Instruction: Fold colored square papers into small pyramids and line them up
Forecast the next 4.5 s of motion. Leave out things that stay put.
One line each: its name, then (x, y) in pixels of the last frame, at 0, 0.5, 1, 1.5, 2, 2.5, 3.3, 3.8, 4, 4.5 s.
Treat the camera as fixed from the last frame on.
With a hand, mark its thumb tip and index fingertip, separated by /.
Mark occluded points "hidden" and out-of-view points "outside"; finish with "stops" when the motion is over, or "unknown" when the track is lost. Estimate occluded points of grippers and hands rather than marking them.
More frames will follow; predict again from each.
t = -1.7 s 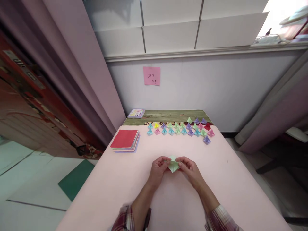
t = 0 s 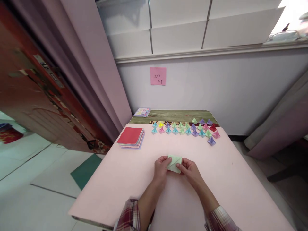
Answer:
left hand: (172, 158)/(171, 160) (174, 161)/(172, 161) (174, 158)/(172, 160) (176, 160)/(174, 157) (178, 163)/(175, 166) (172, 158)/(172, 161) (172, 158)/(171, 163) (177, 163)/(177, 167) (176, 162)/(175, 168) (174, 160)/(173, 166)
right hand: (177, 164)/(177, 166) (178, 166)/(177, 163) (184, 157)/(181, 157) (178, 161)/(179, 161) (177, 161)/(177, 161) (179, 159)/(178, 162) (179, 160)/(178, 161) (181, 158)/(180, 158) (180, 159)/(179, 160) (178, 162)/(178, 165)

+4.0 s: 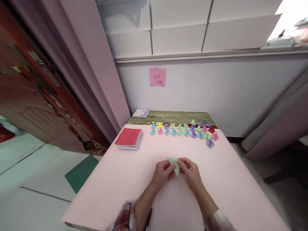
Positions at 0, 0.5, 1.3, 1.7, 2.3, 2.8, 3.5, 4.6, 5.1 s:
light green origami paper: (175, 166) (175, 170) (175, 167) (176, 162) (178, 160) (178, 159) (177, 161) (175, 164) (177, 165)
left hand: (175, 165)/(174, 171) (173, 163)/(172, 169) (174, 164)/(174, 169) (178, 169)/(177, 173) (178, 169)/(174, 171) (178, 165)/(173, 163) (178, 163)/(173, 162) (175, 160)/(176, 164) (177, 162)/(179, 163)

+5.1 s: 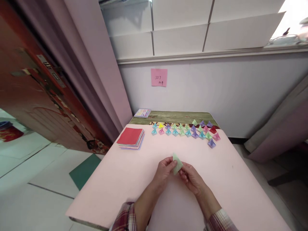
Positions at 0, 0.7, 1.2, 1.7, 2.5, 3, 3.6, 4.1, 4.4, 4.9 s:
light green origami paper: (177, 164) (177, 165) (177, 165) (175, 163) (175, 162) (175, 164) (173, 168) (173, 169) (175, 163) (174, 165)
left hand: (177, 161)/(179, 163) (176, 165)/(175, 170) (175, 164)/(176, 168) (176, 164)/(171, 157) (179, 165)/(176, 165) (174, 161)/(171, 162) (172, 162)/(168, 162) (172, 162)/(169, 163) (171, 164)/(171, 160) (173, 164)/(171, 164)
right hand: (179, 162)/(178, 167) (180, 165)/(182, 169) (182, 163)/(184, 168) (178, 163)/(179, 160) (178, 163)/(179, 156) (178, 163)/(179, 163) (179, 167)/(176, 163) (177, 169)/(176, 167) (178, 165)/(178, 163) (177, 165)/(177, 164)

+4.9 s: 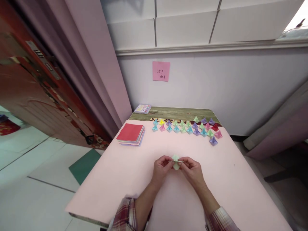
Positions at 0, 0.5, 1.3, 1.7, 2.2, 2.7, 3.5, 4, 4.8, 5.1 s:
light green origami paper: (176, 162) (175, 162) (176, 166) (176, 170) (175, 163) (178, 165) (174, 171) (176, 164) (178, 165) (179, 162)
left hand: (175, 162)/(173, 162) (173, 160)/(170, 155) (176, 161)/(173, 158) (177, 162)/(174, 165) (171, 157)/(170, 159) (176, 161)/(175, 161) (177, 167)/(172, 159) (178, 166)/(175, 167) (173, 159)/(171, 161) (176, 163)/(175, 162)

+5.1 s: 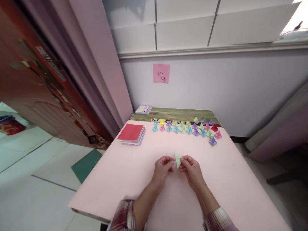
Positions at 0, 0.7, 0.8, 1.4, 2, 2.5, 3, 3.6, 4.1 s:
light green origami paper: (178, 160) (175, 161) (174, 161) (174, 162) (175, 165) (174, 168) (176, 157) (174, 157) (173, 156)
right hand: (181, 159)/(181, 161) (179, 161)/(179, 163) (178, 162)/(178, 164) (177, 163)/(175, 161) (178, 163)/(179, 166) (175, 164)/(174, 164) (183, 156)/(181, 154) (179, 160)/(177, 158) (179, 164)/(173, 161)

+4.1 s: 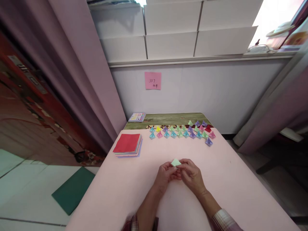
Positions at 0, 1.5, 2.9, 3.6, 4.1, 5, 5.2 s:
light green origami paper: (176, 163) (178, 165) (178, 169) (177, 168) (176, 164) stops
left hand: (177, 167)/(178, 167) (177, 165)/(175, 164) (179, 167)/(178, 170) (177, 166)/(177, 168) (175, 168)/(176, 165) (170, 167)/(172, 160) (168, 165)/(170, 160)
right hand: (183, 169)/(177, 168) (180, 166)/(179, 165) (180, 166)/(181, 170) (179, 166)/(179, 170) (180, 167)/(179, 160) (180, 163)/(179, 163) (182, 168)/(179, 166)

